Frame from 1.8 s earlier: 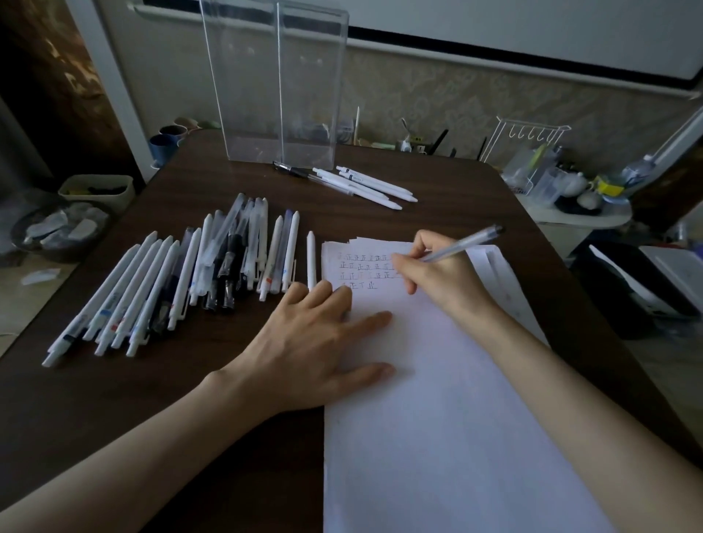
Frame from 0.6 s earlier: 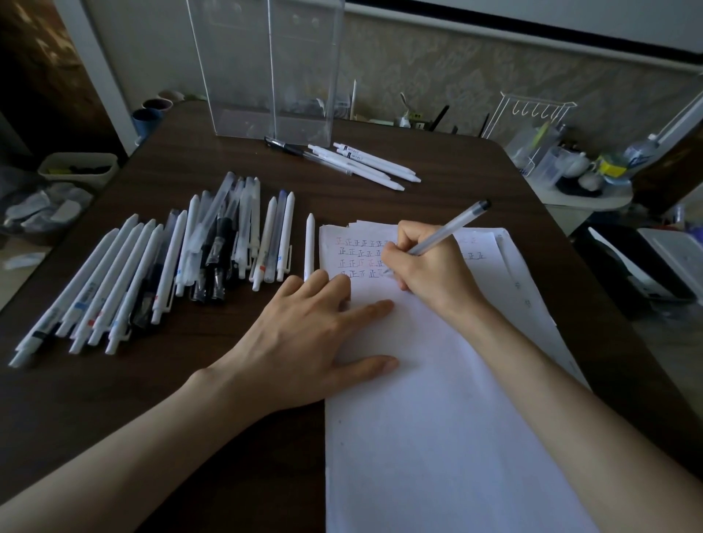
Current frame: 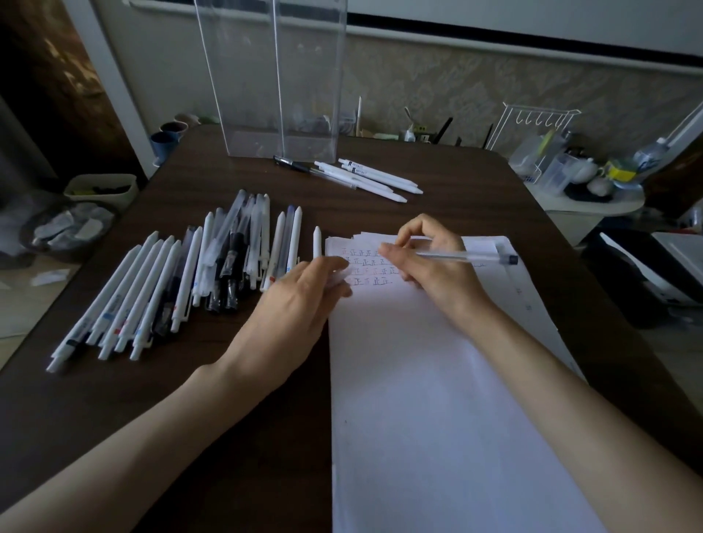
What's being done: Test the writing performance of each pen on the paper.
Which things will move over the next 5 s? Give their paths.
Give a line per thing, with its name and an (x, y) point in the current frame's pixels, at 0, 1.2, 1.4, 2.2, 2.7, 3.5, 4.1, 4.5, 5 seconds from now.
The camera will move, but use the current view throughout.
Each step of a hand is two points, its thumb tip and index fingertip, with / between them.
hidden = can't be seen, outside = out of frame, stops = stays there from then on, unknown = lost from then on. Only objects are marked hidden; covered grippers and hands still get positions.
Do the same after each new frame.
translucent gel pen with dark end: (461, 256) (329, 205) (270, 212) (278, 227) (279, 249) stops
clear pen with black grip: (317, 173) (317, 173) (317, 173) (336, 183) (456, 287) (496, 265) (460, 236) (452, 239) (453, 237)
black pen cap: (287, 162) (287, 162) (287, 162) (301, 171) (385, 313) (402, 308) (381, 298) stops
left hand: (351, 285)/(347, 266) (317, 257)/(316, 243) (271, 246)/(267, 231) (308, 262)/(292, 250) (388, 314)/(358, 311) (438, 303)/(414, 288) (413, 324)/(394, 302) stops
right hand: (379, 241)/(397, 250) (331, 191)/(331, 230) (364, 163)/(363, 174) (371, 194)/(374, 198) (389, 287)/(409, 284) (447, 249)/(456, 275) (413, 250)/(430, 260) (408, 250)/(427, 259) (407, 253)/(429, 261)

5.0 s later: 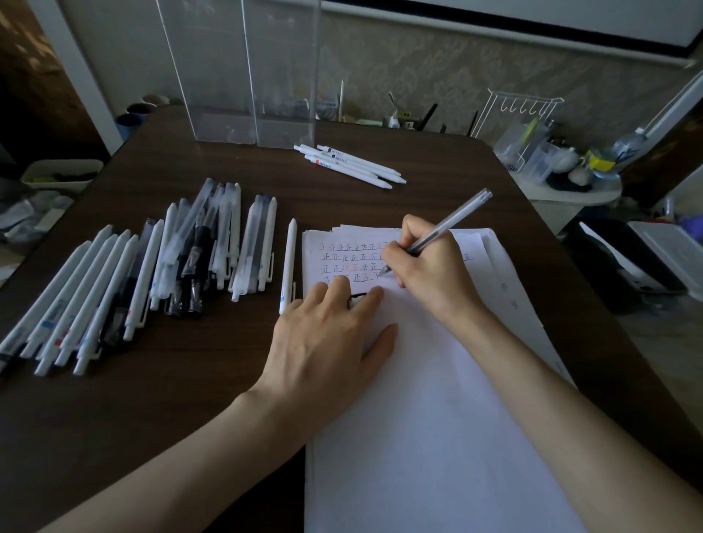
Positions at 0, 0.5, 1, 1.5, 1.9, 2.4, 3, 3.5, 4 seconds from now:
clear pen with black grip: (437, 232) (437, 232) (456, 224) (464, 228) (468, 221) (441, 219) (385, 206) hidden hidden
black pen cap: (358, 296) (358, 296) (355, 270) (369, 281) (362, 281) (359, 289) (338, 278) hidden hidden
left hand: (390, 324)/(370, 302) (390, 324)/(371, 304) (340, 304)/(361, 254) (383, 294)/(373, 290) (377, 289)/(370, 292) (380, 285)/(377, 307) (350, 279)/(343, 302) (236, 272)/(229, 239) (311, 301)/(308, 279)
right hand: (389, 248)/(412, 256) (387, 249)/(408, 258) (394, 217)/(414, 247) (387, 223)/(420, 254) (403, 207)/(422, 244) (361, 225)/(395, 267) (364, 220)/(359, 243) (308, 240)/(276, 227) (372, 176)/(372, 168)

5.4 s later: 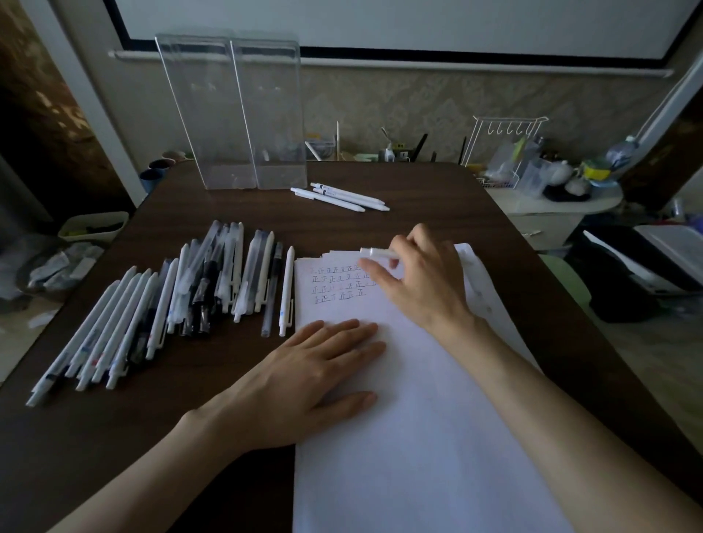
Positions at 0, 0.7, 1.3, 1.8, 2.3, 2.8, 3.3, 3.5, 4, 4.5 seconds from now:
white click pen with orange label: (393, 255) (438, 254) (412, 254) (416, 251) (414, 252) (422, 256) (355, 286) (325, 264) (271, 256) (266, 269)
left hand: (374, 393)/(387, 335) (385, 374)/(385, 335) (392, 374)/(390, 323) (393, 373)/(389, 325) (393, 374)/(390, 323) (384, 358)/(378, 320) (375, 346)/(368, 302) (353, 315)/(339, 284) (300, 291)/(287, 275) (344, 328)/(340, 302)
right hand: (366, 253)/(395, 268) (430, 213)/(404, 233) (370, 261)/(390, 273) (376, 267)/(396, 273) (373, 267)/(393, 274) (363, 252)/(377, 260) (375, 278)/(344, 255) (361, 279)/(340, 226) (360, 274)/(337, 254) (342, 206)/(338, 195)

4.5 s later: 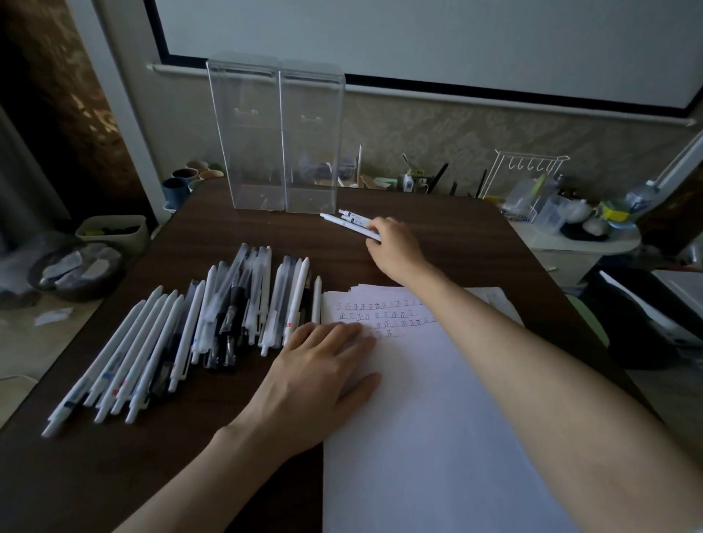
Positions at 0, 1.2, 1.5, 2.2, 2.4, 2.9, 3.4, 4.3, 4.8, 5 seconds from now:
white click pen: (354, 226) (453, 311) (466, 321) (470, 304) (475, 306) (467, 309) (468, 309) (453, 326) (404, 336) (382, 324)
left hand: (376, 373)/(369, 342) (407, 426)/(415, 372) (406, 428)/(415, 372) (445, 417)/(425, 363) (441, 426)/(434, 352) (440, 423)/(431, 354) (440, 422)/(432, 353) (440, 410)/(416, 335) (432, 416)/(422, 358) (413, 391)/(396, 345)
right hand: (371, 237)/(367, 225) (401, 310)/(421, 311) (407, 317)/(432, 325) (413, 299)/(431, 312) (424, 311)/(444, 318) (419, 311)/(436, 321) (420, 310)/(438, 319) (410, 306)/(413, 295) (421, 318)/(391, 295) (410, 321)/(388, 275)

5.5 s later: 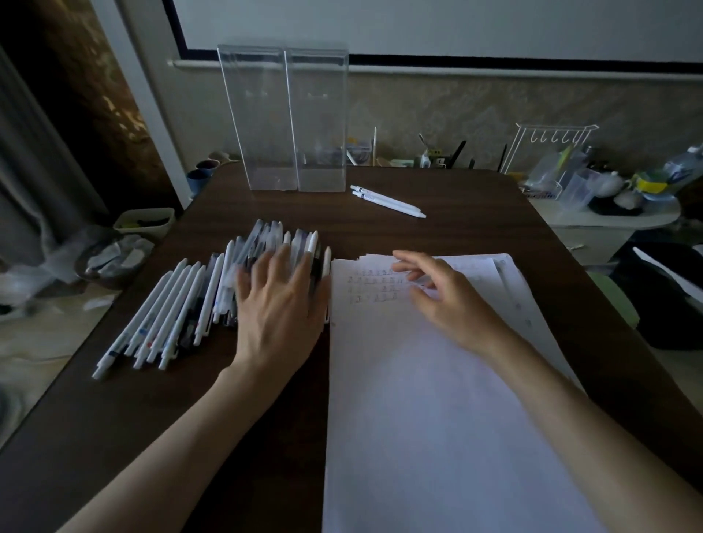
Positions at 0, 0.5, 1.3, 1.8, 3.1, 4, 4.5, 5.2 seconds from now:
white click pen: (297, 248) (283, 262) stops
white click pen with black band: (387, 199) (375, 196) (463, 254) (478, 283) (477, 264) (479, 263) (410, 299) (316, 250)
left hand: (325, 276)/(311, 254) (408, 361)/(418, 326) (412, 365)/(421, 331) (418, 347)/(422, 330) (438, 363)/(433, 321) (440, 365)/(434, 322) (438, 360)/(434, 311) (328, 295)/(317, 276)
right hand: (408, 287)/(388, 255) (401, 207)/(387, 201) (413, 259)/(439, 261) (420, 285)/(459, 294) (430, 272)/(448, 281) (428, 272)/(450, 280) (421, 279)/(403, 251) (426, 285)/(400, 247)

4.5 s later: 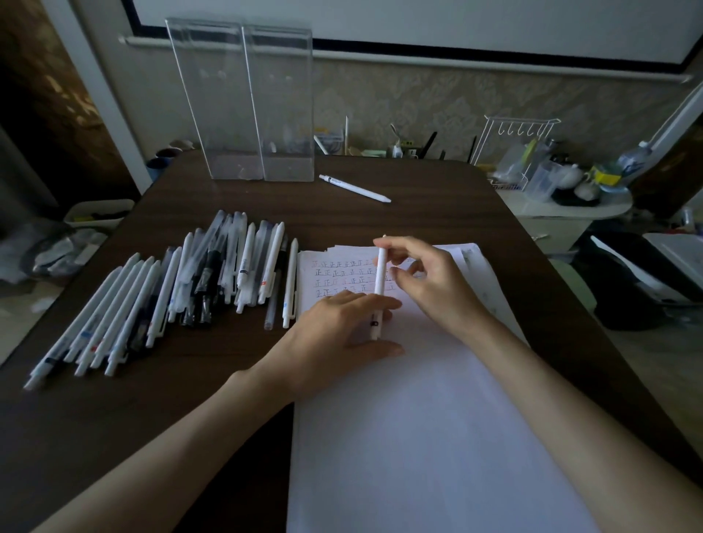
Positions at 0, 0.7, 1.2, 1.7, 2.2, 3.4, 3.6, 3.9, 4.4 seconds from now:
white click pen with black band: (379, 290) (282, 241) (285, 264) stops
white click pen with black band: (355, 189) (355, 189) (348, 187) (354, 186) (473, 274) (456, 257) stops
left hand: (406, 351)/(403, 302) (295, 288)/(284, 269) (350, 309)/(348, 292) (352, 308)/(349, 292) (420, 386)/(432, 326) (420, 380)/(427, 315) stops
right hand: (390, 269)/(372, 241) (396, 275)/(369, 238) (366, 192)/(357, 174) (362, 191)/(357, 184) (414, 264)/(442, 284) (411, 261)/(430, 271) stops

